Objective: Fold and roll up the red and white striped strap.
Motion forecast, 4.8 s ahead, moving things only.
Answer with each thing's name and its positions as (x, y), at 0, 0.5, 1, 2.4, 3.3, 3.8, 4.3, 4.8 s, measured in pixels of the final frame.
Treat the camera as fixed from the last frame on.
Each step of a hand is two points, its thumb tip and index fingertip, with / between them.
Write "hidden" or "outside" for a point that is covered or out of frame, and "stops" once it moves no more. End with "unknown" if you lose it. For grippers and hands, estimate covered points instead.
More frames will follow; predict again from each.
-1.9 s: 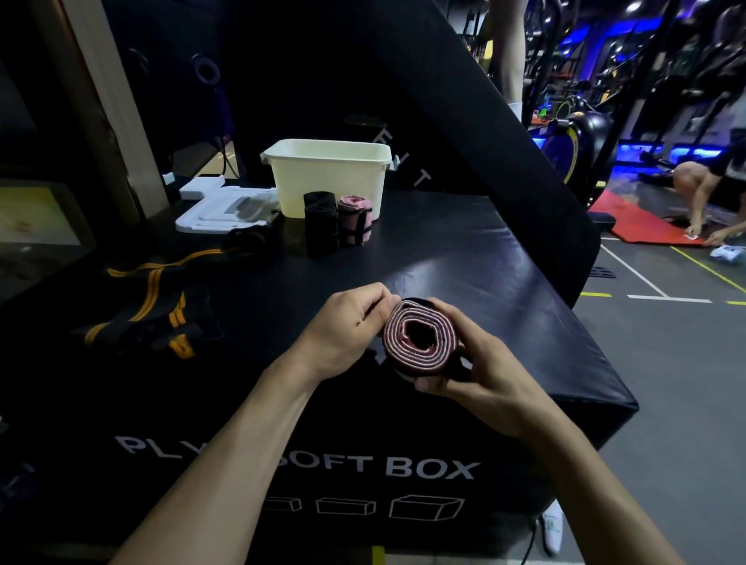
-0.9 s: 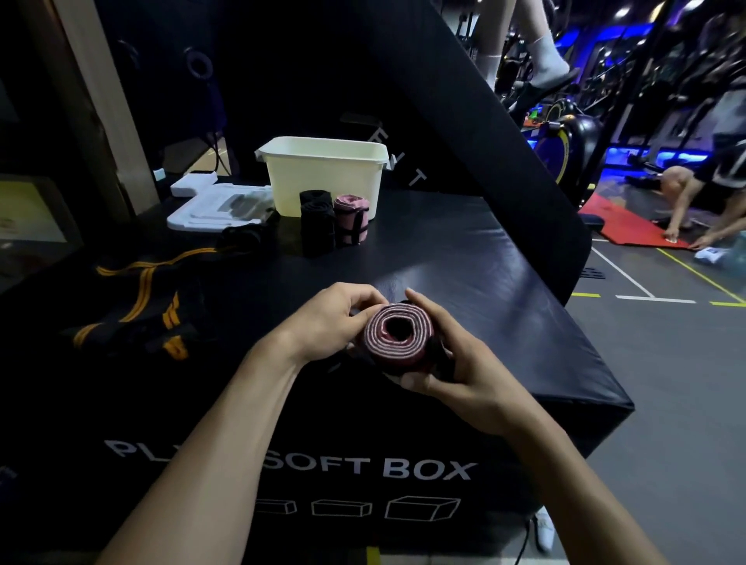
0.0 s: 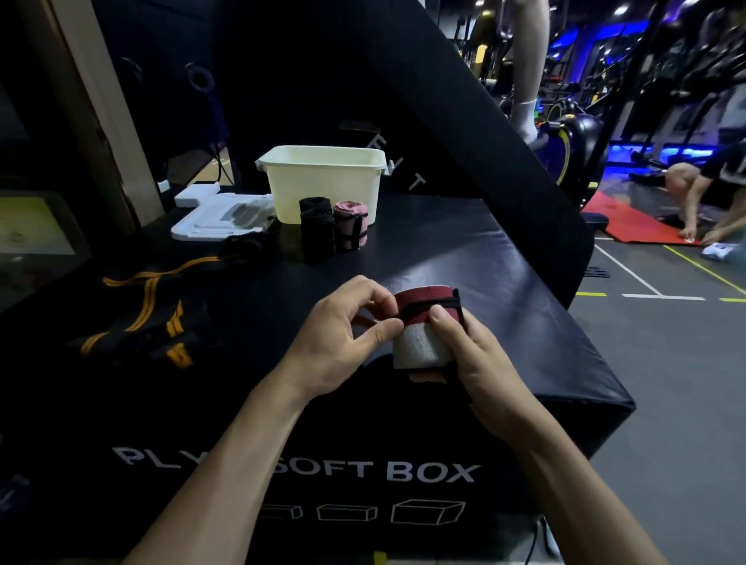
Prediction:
red and white striped strap: (425, 327) (421, 328) (403, 330) (388, 309) (379, 309) (390, 305) (404, 305) (412, 313)
left hand: (402, 325)/(399, 313) (407, 315)/(393, 310) (400, 319)/(401, 288) (395, 316)/(371, 278) (384, 306)/(360, 284) (377, 281)/(398, 297) (380, 281)/(407, 285) (391, 286)/(433, 307)
right hand: (432, 311)/(411, 311) (424, 310)/(423, 306) (417, 336)/(433, 299) (474, 297)/(460, 279) (460, 298)/(454, 286) (432, 313)/(443, 303) (445, 303)/(432, 308) (440, 306)/(428, 300)

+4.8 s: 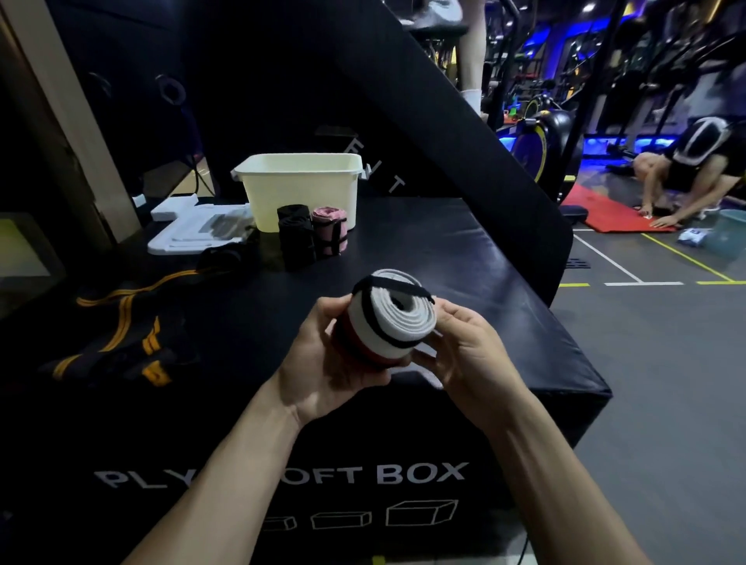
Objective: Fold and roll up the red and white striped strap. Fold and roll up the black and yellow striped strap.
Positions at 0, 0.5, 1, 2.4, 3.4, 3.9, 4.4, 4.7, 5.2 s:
red and white striped strap: (387, 317) (376, 325) (383, 346) (377, 361) (405, 333) (407, 333) (377, 318) (315, 303) (251, 253)
left hand: (364, 291)/(408, 310) (358, 277)/(399, 307) (353, 304)/(380, 310) (368, 327)/(365, 332) (372, 297)/(372, 295) (397, 316)/(389, 310) (370, 305)/(363, 306) (325, 293)/(319, 293) (219, 287)/(215, 280)
right hand: (414, 308)/(404, 303) (417, 311)/(404, 324) (403, 320)/(384, 335) (403, 330)/(412, 342) (410, 330)/(411, 313) (409, 330)/(405, 330) (384, 317)/(385, 318) (335, 311)/(345, 301) (261, 285)/(284, 256)

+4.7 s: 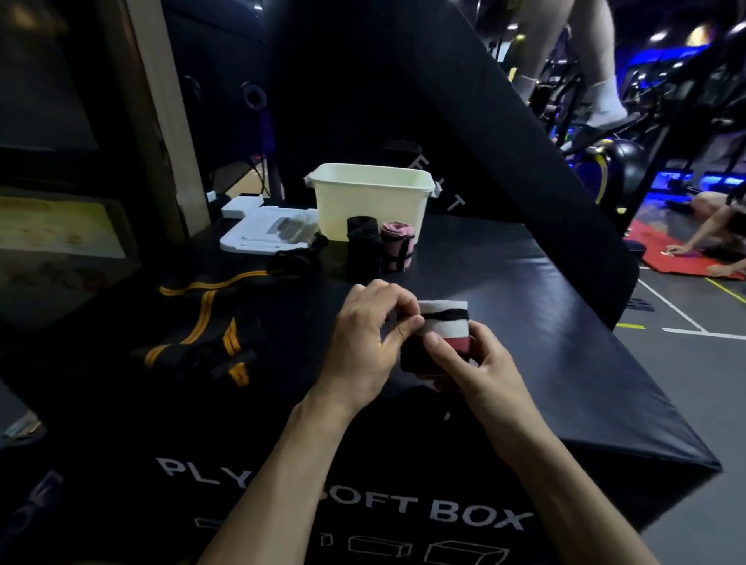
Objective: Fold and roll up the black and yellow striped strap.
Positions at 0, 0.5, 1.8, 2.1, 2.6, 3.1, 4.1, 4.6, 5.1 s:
red and white striped strap: (437, 334) (347, 268) (351, 261) stops
black and yellow striped strap: (200, 328) (200, 328) (417, 358) (430, 344) (418, 358) (457, 346) (488, 332) (497, 345) (486, 307)
left hand: (418, 317)/(413, 316) (306, 296)/(305, 289) (386, 338)/(402, 315) (382, 340)/(386, 327) (404, 272)/(394, 250) (393, 251)/(384, 240) (486, 366)/(499, 363) (522, 395)/(527, 368) (496, 387)/(498, 389)
right hand: (431, 339)/(435, 327) (336, 296)/(359, 268) (438, 340)/(430, 353) (493, 330)/(477, 325) (473, 383)/(439, 315) (478, 331)/(453, 259) (482, 278)/(482, 253) (465, 307)/(462, 296) (469, 345)/(466, 333)

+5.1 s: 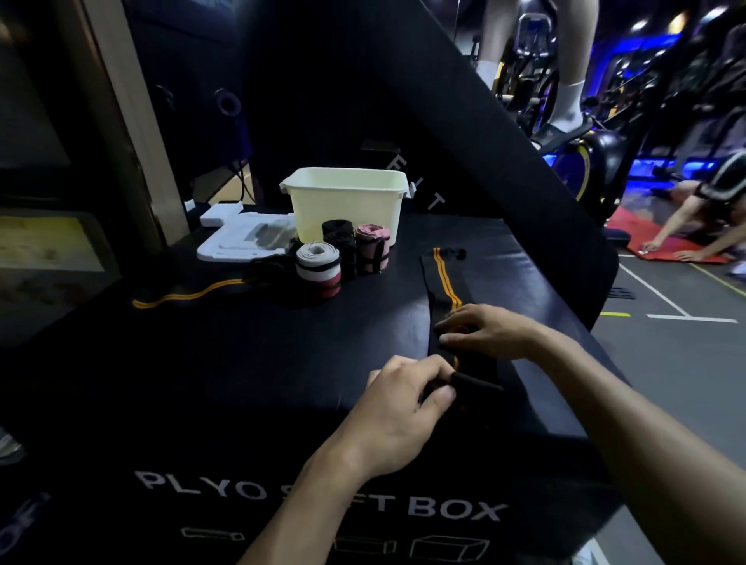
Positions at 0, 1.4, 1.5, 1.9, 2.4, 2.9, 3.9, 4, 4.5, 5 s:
black and yellow striped strap: (450, 305) (451, 323) (450, 323) (448, 318) (449, 318) (455, 322) (454, 311) (454, 313) (440, 267) (440, 267)
black and yellow striped strap: (205, 291) (205, 291) (205, 291) (205, 291) (205, 291) (205, 291) (200, 249) (199, 233) (389, 353) (392, 344)
left hand: (453, 384)/(456, 385) (449, 385)/(457, 381) (450, 388)/(458, 385) (459, 362)/(454, 361) (458, 371)/(459, 368) (409, 372)/(407, 372) (182, 247)/(184, 209) (176, 219)/(184, 179) (320, 331)/(384, 307) (356, 320)/(341, 306)
right hand: (436, 343)/(435, 331) (469, 386)/(464, 386) (472, 388)/(466, 383) (468, 384)/(461, 383) (458, 400)/(458, 381) (465, 374)/(444, 403) (488, 332)/(434, 353) (494, 332)/(438, 349) (421, 311)/(385, 337) (406, 347)/(420, 282)

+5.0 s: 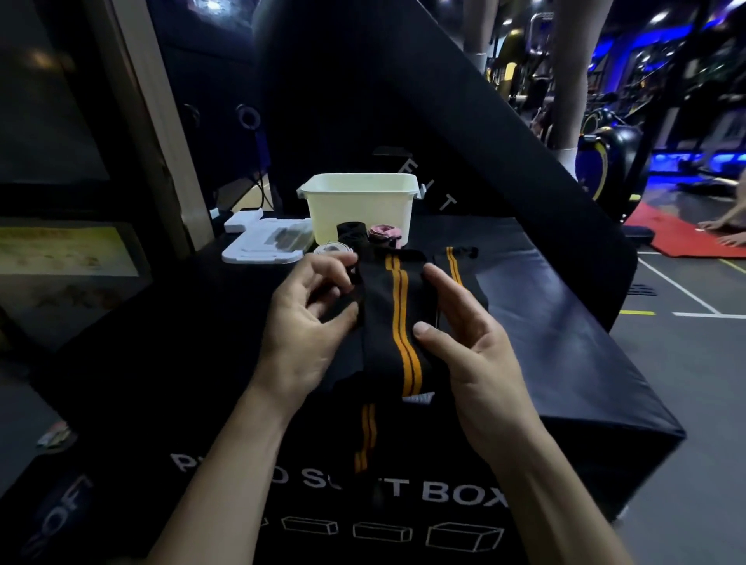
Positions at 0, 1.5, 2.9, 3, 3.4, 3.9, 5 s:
black and yellow striped strap: (457, 270) (457, 270) (457, 270) (457, 270) (457, 270) (457, 270) (468, 322)
black and yellow striped strap: (400, 330) (462, 298) (464, 314) (463, 315) (462, 306) (456, 294) (461, 308)
left hand: (366, 306)/(352, 293) (448, 279)/(461, 268) (449, 303)/(465, 301) (448, 304)/(463, 304) (454, 305)/(446, 293) (453, 317)/(441, 303) (483, 380)/(480, 373)
right hand: (412, 330)/(424, 271) (479, 240)/(468, 217) (460, 276)/(482, 279) (460, 277)/(480, 278) (471, 262)/(473, 269) (471, 320)/(459, 337) (505, 333)/(498, 324)

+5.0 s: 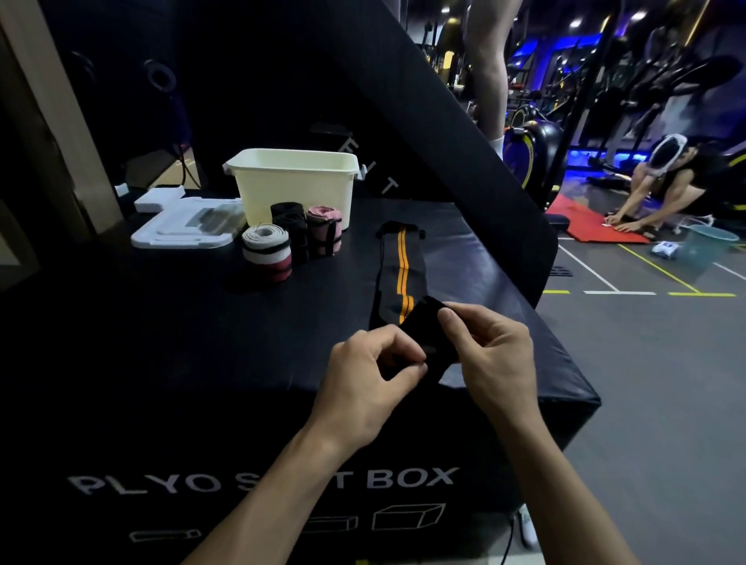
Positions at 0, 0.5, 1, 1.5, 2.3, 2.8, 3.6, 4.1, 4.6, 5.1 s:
black and yellow striped strap: (410, 305) (411, 305) (408, 309) (409, 310) (408, 312) (417, 316) (419, 320) hidden hidden hidden
black and yellow striped strap: (402, 291) (399, 290) (398, 289) (397, 289) (400, 293) (415, 298) (426, 304) (421, 317) stops
left hand: (424, 365)/(421, 358) (400, 357)/(408, 346) (401, 334)/(400, 310) (404, 337)/(402, 324) (404, 351)/(410, 339) (378, 300)/(388, 296) (403, 307)/(412, 298) (420, 309)/(408, 309) (431, 319)/(427, 321) (424, 329)/(373, 312)
right hand: (446, 315)/(439, 307) (432, 323)/(431, 319) (432, 327)/(420, 326) (433, 330)/(421, 331) (422, 352)/(420, 342) (431, 363)/(435, 362) (442, 367)/(443, 364) (439, 421)/(439, 413) (438, 430)/(439, 420) (442, 428)/(441, 418)

